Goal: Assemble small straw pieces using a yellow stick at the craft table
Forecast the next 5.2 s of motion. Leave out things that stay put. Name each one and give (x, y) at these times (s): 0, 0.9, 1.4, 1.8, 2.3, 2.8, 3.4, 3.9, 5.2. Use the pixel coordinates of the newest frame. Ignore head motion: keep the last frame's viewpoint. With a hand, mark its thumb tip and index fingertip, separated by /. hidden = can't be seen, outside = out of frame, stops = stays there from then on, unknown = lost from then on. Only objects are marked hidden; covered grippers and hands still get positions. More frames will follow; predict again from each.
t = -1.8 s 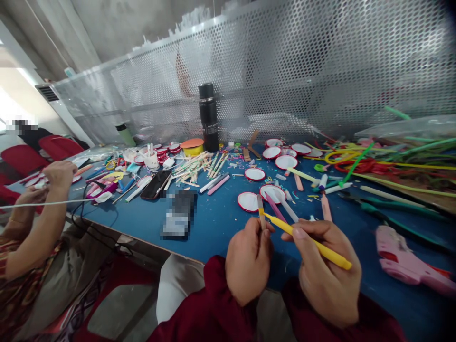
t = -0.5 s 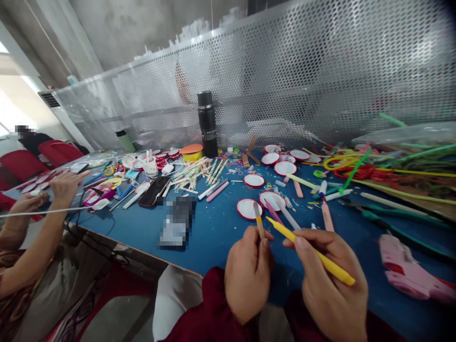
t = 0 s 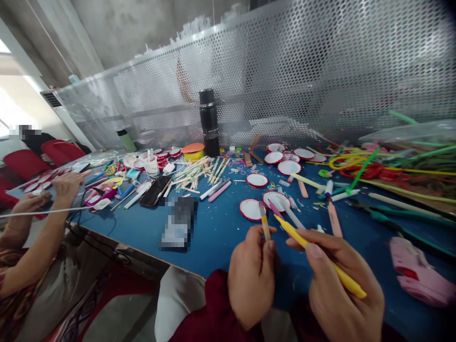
yellow marker pen: (319, 256) (316, 257) (309, 255) (312, 254) (317, 256) (312, 257) stops
left hand: (272, 238)/(277, 235) (268, 238)/(277, 243) (270, 239)/(277, 247) stops
right hand: (307, 244)/(300, 234) (300, 246)/(301, 240) (299, 246)/(297, 245) stops

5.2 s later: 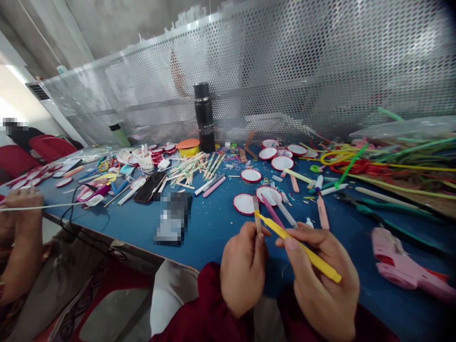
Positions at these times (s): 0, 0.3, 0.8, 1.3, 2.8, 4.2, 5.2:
yellow marker pen: (300, 247) (301, 248) (300, 247) (302, 246) (305, 235) (308, 239) (309, 239)
wooden craft stick with colored bands: (257, 218) (257, 218) (257, 218) (257, 218) (271, 218) (274, 223) (274, 223)
left hand: (262, 232)/(270, 238) (262, 232)/(270, 237) (262, 232)/(270, 238) (262, 232)/(269, 236) (213, 251)/(223, 241) (166, 198)/(174, 195) (168, 223)/(179, 205)
right hand: (287, 237)/(287, 234) (288, 237)/(288, 235) (287, 236)/(286, 234) (290, 235)/(289, 233) (271, 224)/(283, 216) (275, 228)/(284, 222) (277, 230)/(286, 223)

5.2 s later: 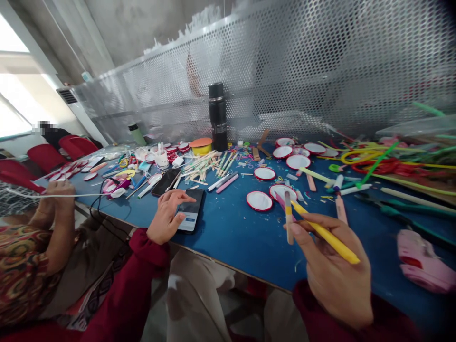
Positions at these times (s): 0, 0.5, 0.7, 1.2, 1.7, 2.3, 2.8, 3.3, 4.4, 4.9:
left hand: (186, 214)/(194, 199) (190, 222)/(196, 203) (171, 229)/(182, 203) (168, 230)/(175, 207) (156, 228)/(164, 206) (163, 263)/(166, 235) (170, 261)/(171, 235) (169, 259)/(167, 234) (164, 249)/(164, 227) (265, 247)/(260, 237)

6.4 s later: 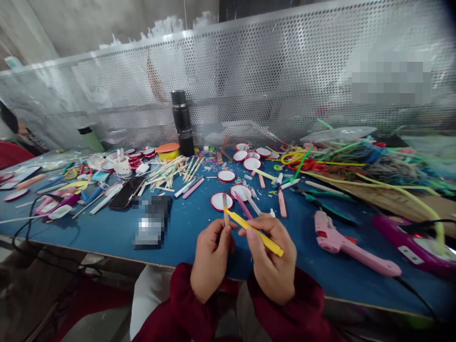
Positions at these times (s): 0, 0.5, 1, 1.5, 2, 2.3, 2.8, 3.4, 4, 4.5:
yellow marker pen: (255, 233) (258, 232) (248, 222) (257, 224) (260, 222) (260, 221) (262, 221) (272, 233) (266, 230) (267, 230)
wooden craft stick with colored bands: (227, 214) (226, 213) (229, 212) (232, 210) (236, 211) (236, 211) (236, 211) (231, 212) stops
left hand: (232, 223)/(237, 235) (229, 222)/(236, 230) (230, 223)/(236, 242) (230, 222)/(235, 242) (234, 228)/(234, 248) stops
right hand: (250, 228)/(248, 227) (252, 226)/(250, 225) (234, 224)/(236, 215) (234, 224)/(241, 215) (235, 223)/(246, 213) (236, 223)/(247, 212) (237, 222)/(248, 211) (276, 228)/(264, 218) (267, 225)/(260, 225) (267, 224)/(260, 224)

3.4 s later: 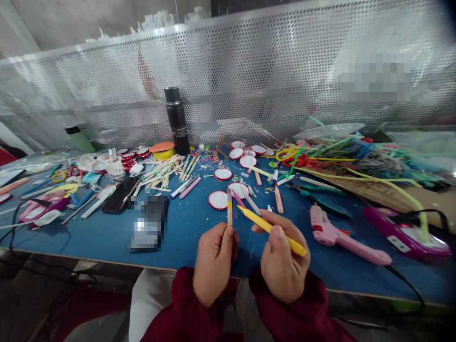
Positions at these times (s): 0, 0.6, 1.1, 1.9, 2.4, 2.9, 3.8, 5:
yellow marker pen: (271, 230) (266, 227) (266, 227) (262, 222) (256, 220) (257, 214) (248, 217) (262, 226)
wooden craft stick with colored bands: (230, 210) (229, 209) (228, 209) (228, 208) (233, 205) (235, 207) (225, 205) (215, 212)
left hand: (231, 225)/(235, 248) (229, 225)/(233, 248) (229, 224)/(233, 246) (227, 224)/(234, 246) (231, 224)/(234, 243) (233, 223)/(238, 236) (230, 218)/(231, 230) (227, 223)/(230, 227)
right hand: (276, 225)/(263, 215) (266, 222)/(260, 222) (267, 221)/(260, 221) (259, 216)/(253, 213) (232, 222)/(240, 211) (232, 217)/(243, 206) (230, 225)/(237, 212) (270, 221)/(259, 218)

